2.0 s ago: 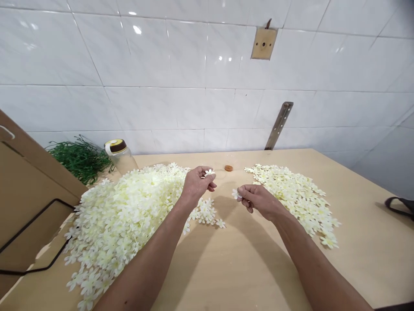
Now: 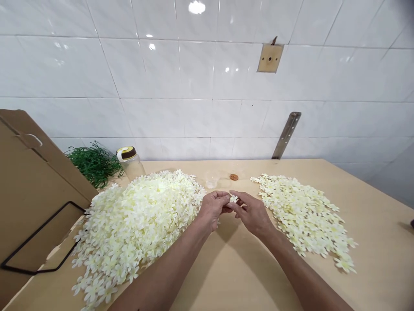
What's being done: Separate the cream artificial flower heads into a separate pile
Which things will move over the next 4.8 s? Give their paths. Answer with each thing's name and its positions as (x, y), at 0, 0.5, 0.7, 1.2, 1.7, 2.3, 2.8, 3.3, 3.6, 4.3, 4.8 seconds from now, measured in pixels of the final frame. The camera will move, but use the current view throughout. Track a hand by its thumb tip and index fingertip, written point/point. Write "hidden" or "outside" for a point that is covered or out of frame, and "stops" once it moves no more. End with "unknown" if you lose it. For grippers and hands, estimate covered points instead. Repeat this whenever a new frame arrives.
cream artificial flower head: (233, 199) (237, 203) (237, 204) (237, 202) (247, 212) (238, 210) (245, 209) (238, 205) (242, 209) (241, 202) (241, 207)
left hand: (234, 196)/(230, 198) (237, 199)/(230, 199) (238, 201)/(234, 202) (241, 200)/(239, 207) (249, 209)/(243, 219) (240, 202)/(236, 213) (242, 201)/(239, 216) (237, 200)/(237, 206) (241, 201)/(238, 211) (240, 199)/(240, 210) (240, 201)/(239, 215)
right hand: (231, 203)/(229, 194) (237, 203)/(231, 206) (238, 204)/(235, 212) (239, 205)/(234, 206) (244, 217)/(237, 209) (240, 211)/(242, 220) (243, 212)/(239, 214) (240, 209)/(236, 200) (243, 212)/(238, 203) (242, 206)/(246, 212) (242, 211)/(239, 199)

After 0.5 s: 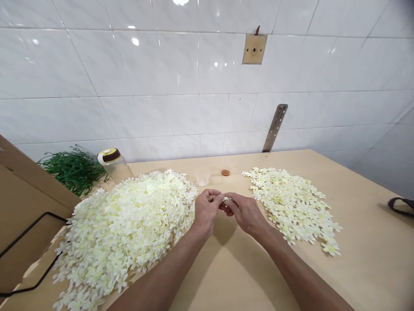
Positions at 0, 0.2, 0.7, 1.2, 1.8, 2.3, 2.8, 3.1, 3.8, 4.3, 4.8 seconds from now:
cream artificial flower head: (226, 200) (227, 200) (227, 198) (236, 207) (229, 205) (235, 204) (228, 201) (232, 204) (231, 198) (231, 203) (229, 204)
left hand: (226, 195)/(220, 195) (228, 197)/(224, 198) (230, 196)/(229, 202) (238, 204)/(233, 214) (230, 197)/(227, 209) (231, 197)/(229, 212) (226, 196)/(227, 202) (230, 197)/(228, 207) (229, 195)/(231, 205) (229, 197)/(230, 211) (228, 195)/(229, 209)
right hand: (227, 200)/(222, 203) (228, 200)/(225, 208) (229, 201)/(225, 202) (234, 213)/(228, 205) (230, 207)/(233, 216) (233, 208)/(230, 210) (230, 205)/(226, 196) (233, 208)/(229, 199) (231, 202)/(236, 208) (232, 207)/(229, 195) (230, 204)/(237, 215)

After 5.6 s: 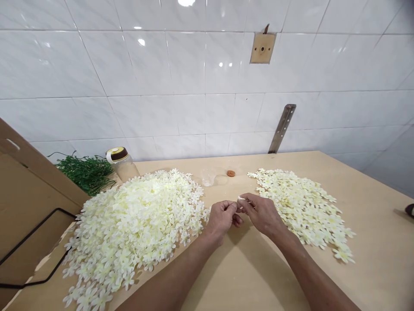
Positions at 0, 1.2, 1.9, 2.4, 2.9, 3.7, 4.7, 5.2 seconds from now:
left hand: (240, 203)/(242, 210) (230, 197)/(232, 202) (229, 196)/(231, 200) (229, 197)/(230, 199) (240, 201)/(237, 206) (235, 201)/(233, 210) (238, 198)/(235, 206) (239, 197)/(237, 206)
right hand: (241, 199)/(241, 204) (240, 201)/(238, 211) (246, 194)/(240, 198) (241, 200)/(238, 200) (240, 198)/(235, 201) (236, 203)/(231, 206) (239, 201)/(236, 198) (242, 201)/(237, 188)

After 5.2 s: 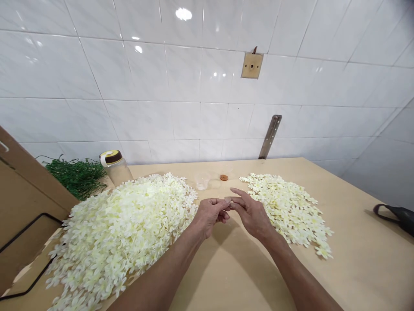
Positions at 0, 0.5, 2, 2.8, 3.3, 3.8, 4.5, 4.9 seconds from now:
left hand: (232, 199)/(229, 208) (226, 201)/(225, 208) (230, 201)/(228, 210) (230, 199)/(227, 208) (228, 200)/(230, 208) (221, 199)/(224, 203) stops
right hand: (234, 203)/(230, 191) (230, 203)/(228, 195) (228, 207)/(224, 198) (231, 206)/(224, 201) (234, 200)/(229, 199) (231, 206)/(228, 197) (232, 204)/(227, 198) (228, 208)/(228, 215)

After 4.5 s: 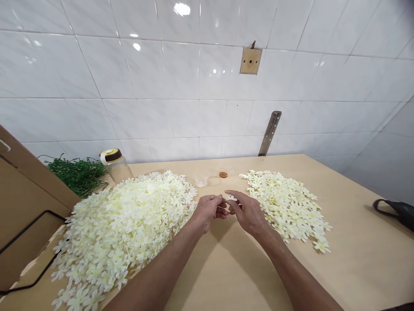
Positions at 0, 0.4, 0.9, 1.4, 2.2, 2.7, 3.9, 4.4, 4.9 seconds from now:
cream artificial flower head: (232, 198) (230, 204) (231, 196) (227, 199) (231, 202) (227, 200) (243, 200) (231, 202) (228, 199)
left hand: (224, 196)/(225, 204) (222, 196)/(221, 201) (223, 196)/(224, 202) (226, 195)/(225, 202) (232, 199)/(228, 204) (226, 203)/(225, 206) (234, 221)/(239, 228) (221, 204)/(224, 207) (226, 203)/(225, 202)
right hand: (230, 200)/(225, 194) (226, 204)/(227, 211) (229, 198)/(228, 194) (229, 198)/(227, 195) (232, 197)/(233, 202) (225, 202)/(222, 197) (241, 193)/(240, 200) (231, 198)/(230, 199) (229, 197)/(231, 197)

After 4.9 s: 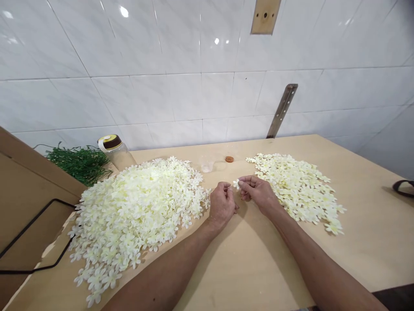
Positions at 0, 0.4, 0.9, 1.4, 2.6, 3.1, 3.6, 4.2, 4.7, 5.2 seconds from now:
cream artificial flower head: (236, 184) (234, 187) (235, 187) (235, 188) (236, 192) (240, 192) (240, 192) (232, 187) (226, 183) (226, 181)
left hand: (234, 188)/(233, 187) (233, 185)/(234, 191) (232, 185)/(233, 190) (231, 187)/(232, 192) (231, 188)/(233, 193) (234, 190)/(236, 195) (233, 191)/(236, 195) (228, 183)/(229, 189) (224, 178)/(224, 184) (223, 178)/(224, 187)
right hand: (238, 183)/(239, 182) (236, 184)/(233, 184) (243, 177)/(238, 181) (242, 176)/(241, 185) (236, 173)/(236, 177) (209, 172)/(210, 170) unknown

